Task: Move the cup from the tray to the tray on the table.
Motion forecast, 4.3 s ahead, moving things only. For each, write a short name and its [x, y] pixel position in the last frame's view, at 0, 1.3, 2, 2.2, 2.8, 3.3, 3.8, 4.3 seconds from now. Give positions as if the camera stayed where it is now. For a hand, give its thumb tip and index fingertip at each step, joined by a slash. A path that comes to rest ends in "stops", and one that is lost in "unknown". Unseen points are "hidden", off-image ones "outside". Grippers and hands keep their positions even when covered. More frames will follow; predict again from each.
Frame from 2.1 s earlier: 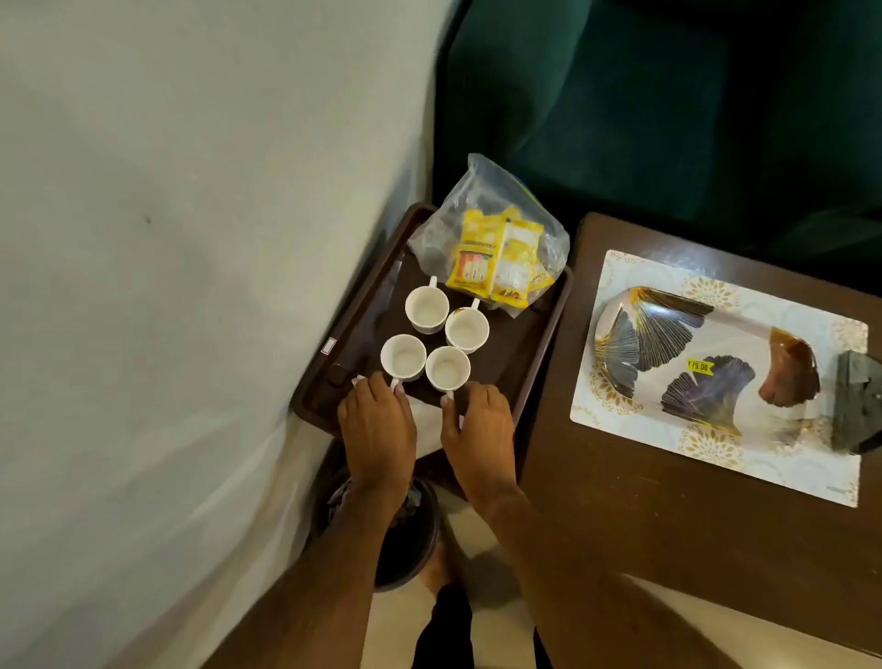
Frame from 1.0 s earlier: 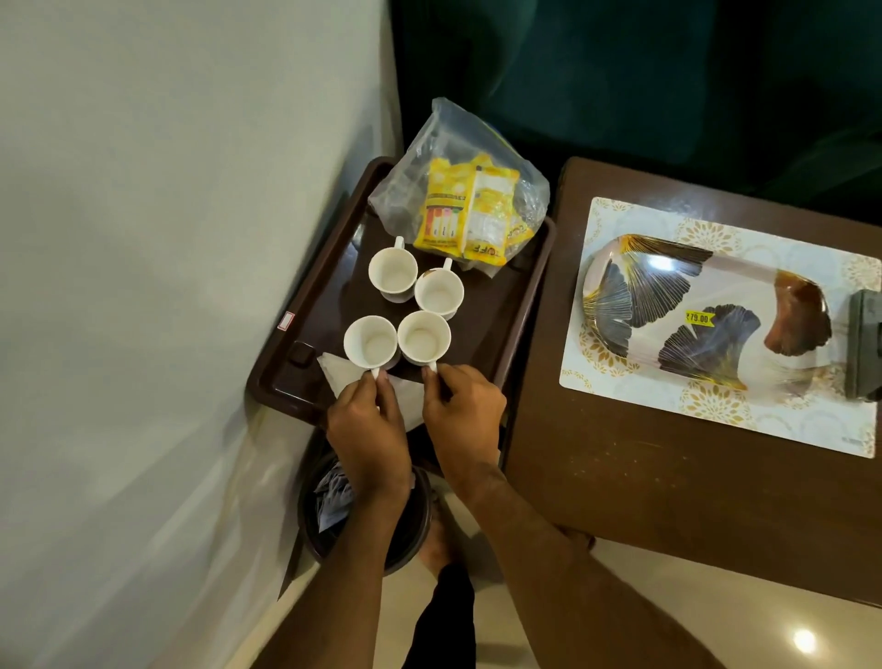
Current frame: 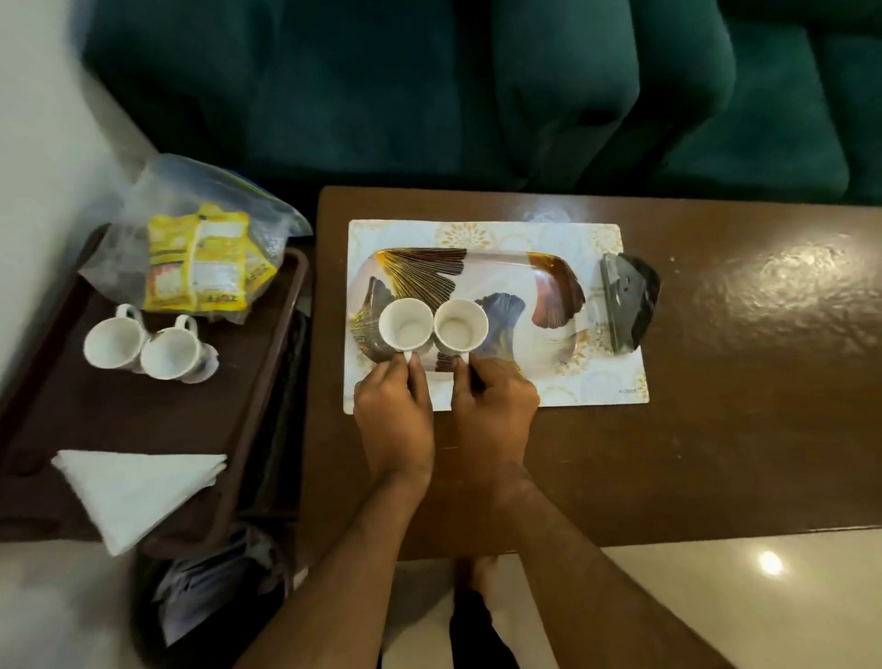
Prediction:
white cup: [405, 326] [449, 327] stops
white cup: [460, 326] [504, 329] stops
white cup: [114, 343] [114, 343] [114, 343] [114, 343] [114, 343] [136, 342] [152, 342] [152, 358]
white cup: [175, 355] [175, 355] [175, 355] [175, 355] [175, 355] [177, 355] [194, 355] [193, 360]
left hand: [410, 357]/[413, 376] [459, 355]/[459, 370] [461, 354]/[444, 356] [441, 359]/[420, 354] [213, 382]/[202, 377] [78, 345]/[97, 326] [99, 321]/[113, 301] [91, 353]/[92, 338]
right hand: [466, 362]/[465, 380] [506, 359]/[506, 373] [505, 366]/[529, 356] [484, 365]/[503, 352] [256, 375]/[271, 358] [181, 344]/[173, 321] [202, 341]/[175, 308] [195, 345]/[192, 325]

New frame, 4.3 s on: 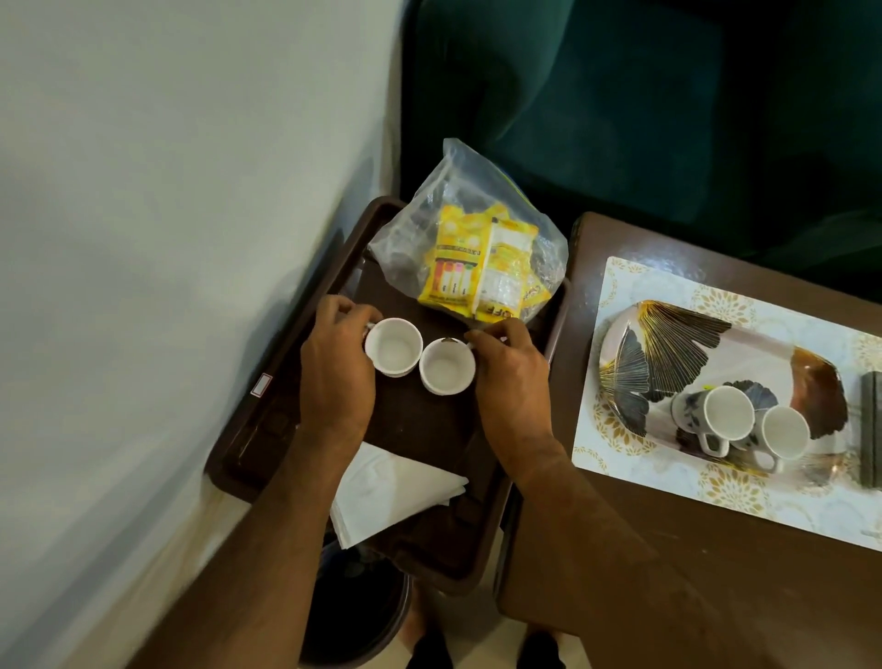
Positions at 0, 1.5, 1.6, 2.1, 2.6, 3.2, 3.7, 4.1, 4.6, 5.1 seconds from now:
white cup: [394, 346] [553, 320] [595, 316] [718, 317] [708, 338] [695, 348] stops
white cup: [446, 366] [632, 342] [673, 340] [796, 340] [771, 358] [757, 368] [761, 371] [763, 371] [767, 370] [770, 371]
left hand: [370, 335]/[373, 318] [566, 368]/[556, 362] [610, 362]/[602, 358] [721, 341]/[712, 332] [702, 332]/[701, 338] [682, 324]/[714, 313] [710, 319]/[733, 314] [711, 317]/[733, 314] [711, 311]/[737, 302] [703, 314]/[732, 304]
right hand: [471, 357]/[472, 334] [668, 379]/[664, 374] [706, 372]/[704, 367] [838, 366]/[828, 359] [815, 365]/[806, 357] [799, 346]/[774, 333] [790, 346]/[765, 339] [787, 342]/[762, 334] stops

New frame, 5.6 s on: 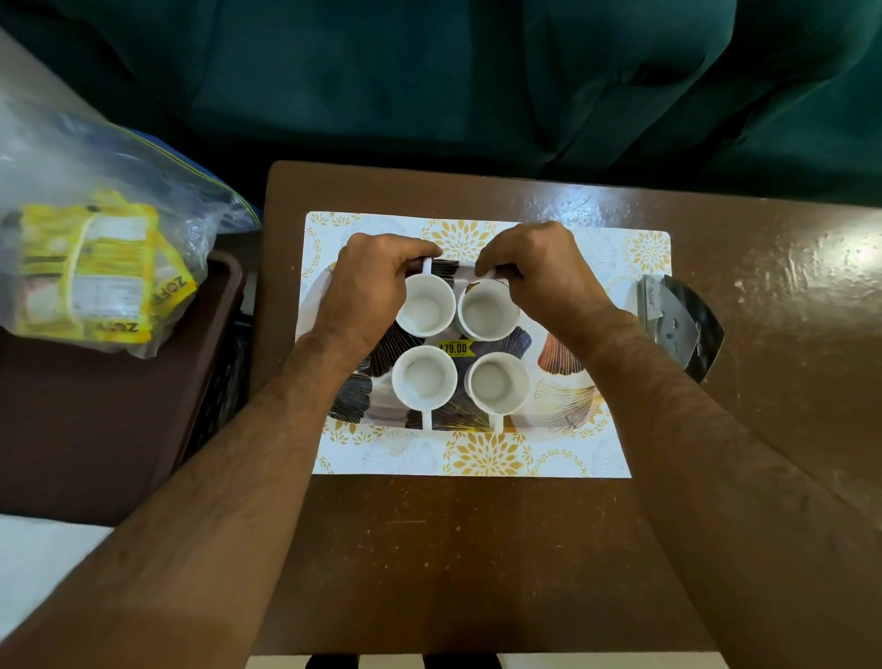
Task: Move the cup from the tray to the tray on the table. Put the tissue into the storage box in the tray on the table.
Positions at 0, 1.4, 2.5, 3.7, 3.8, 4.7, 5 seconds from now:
folded white tissues: [36, 555] [36, 555] [59, 548] [3, 495] outside [25, 478] [3, 438]
left hand: [394, 261]/[429, 242] [110, 334]/[108, 306] outside outside outside outside outside
right hand: [515, 271]/[483, 268] [229, 332]/[227, 262] [30, 558]/[49, 515] outside outside [33, 514]/[13, 466] [5, 447]/outside

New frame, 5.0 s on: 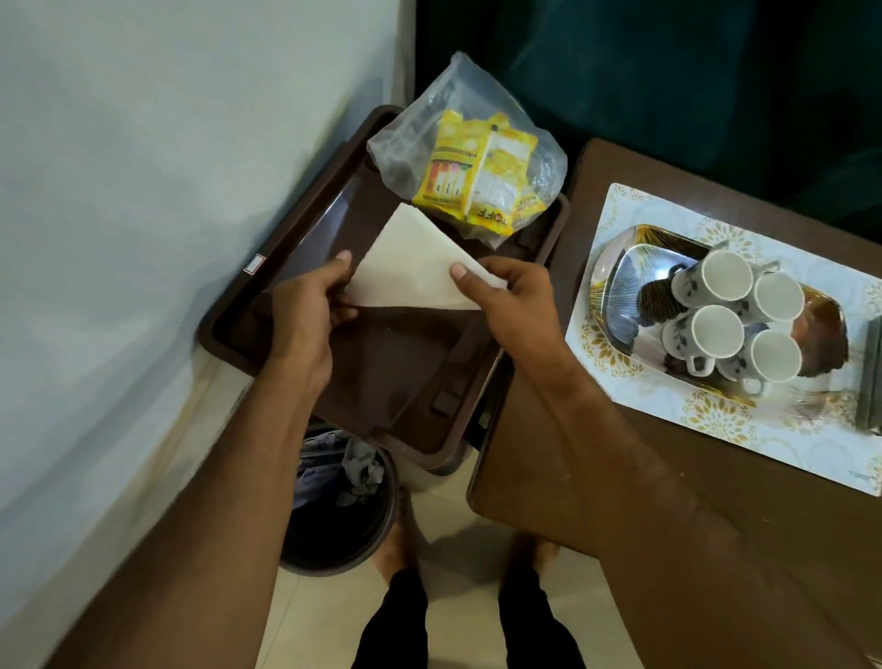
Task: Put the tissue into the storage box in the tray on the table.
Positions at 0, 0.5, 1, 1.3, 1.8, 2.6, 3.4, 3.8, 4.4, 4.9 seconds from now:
folded white tissues: [413, 266] [488, 270] [669, 285] [794, 306] outside outside outside outside outside outside
left hand: [347, 260]/[357, 270] [445, 280]/[440, 254] [611, 280]/[612, 229] [681, 264]/[739, 290] outside outside outside outside outside outside
right hand: [455, 266]/[453, 274] [492, 307]/[507, 262] [640, 323]/[648, 300] [759, 337]/[769, 322] outside outside outside outside outside outside

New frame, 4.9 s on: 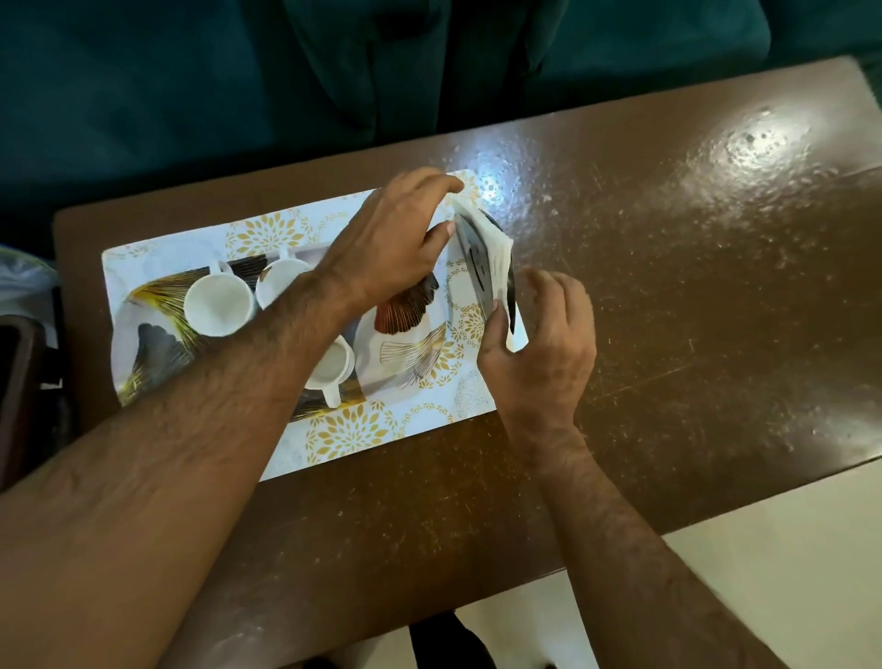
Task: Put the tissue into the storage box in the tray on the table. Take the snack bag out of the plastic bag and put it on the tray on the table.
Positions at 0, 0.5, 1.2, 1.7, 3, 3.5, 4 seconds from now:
clear plastic zip bag: [25, 283] [25, 283] [25, 283] [52, 279] [15, 404] outside outside
left hand: [448, 221]/[453, 185] [294, 293]/[265, 236] outside outside outside outside outside
right hand: [506, 301]/[530, 276] [341, 326]/[383, 261] outside outside outside outside outside

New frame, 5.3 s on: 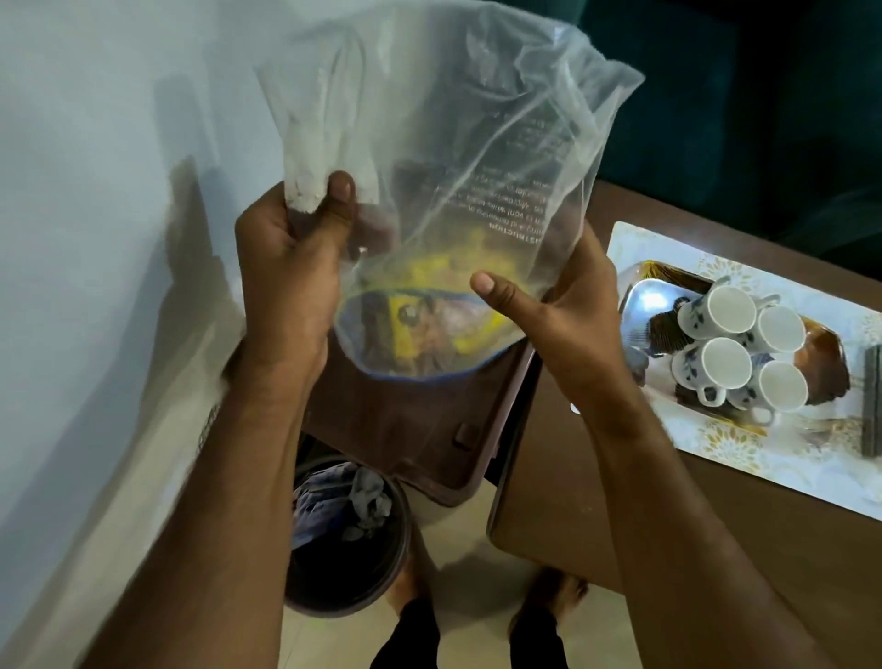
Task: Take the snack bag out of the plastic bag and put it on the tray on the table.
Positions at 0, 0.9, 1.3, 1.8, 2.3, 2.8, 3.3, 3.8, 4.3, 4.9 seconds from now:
clear plastic zip bag: [441, 186] [424, 297] [390, 331] [366, 349] [249, 418] [267, 486] [321, 507] [333, 503] [301, 513] hidden
left hand: [345, 174]/[366, 195] [398, 358]/[365, 248] [354, 320]/[305, 319] [338, 310]/[360, 322] [230, 423]/[225, 401] [276, 480]/[282, 461] [338, 502]/[300, 521] [335, 505]/[290, 525] [292, 503]/[276, 497] [279, 444]/[258, 426]
right hand: [479, 277]/[523, 214] [457, 321]/[509, 249] [435, 341]/[473, 318] [364, 357]/[372, 301] [272, 428]/[284, 378] [291, 500]/[278, 457] [338, 527]/[332, 486] [347, 524]/[340, 495] [314, 531]/[302, 491] [307, 458]/[289, 422]

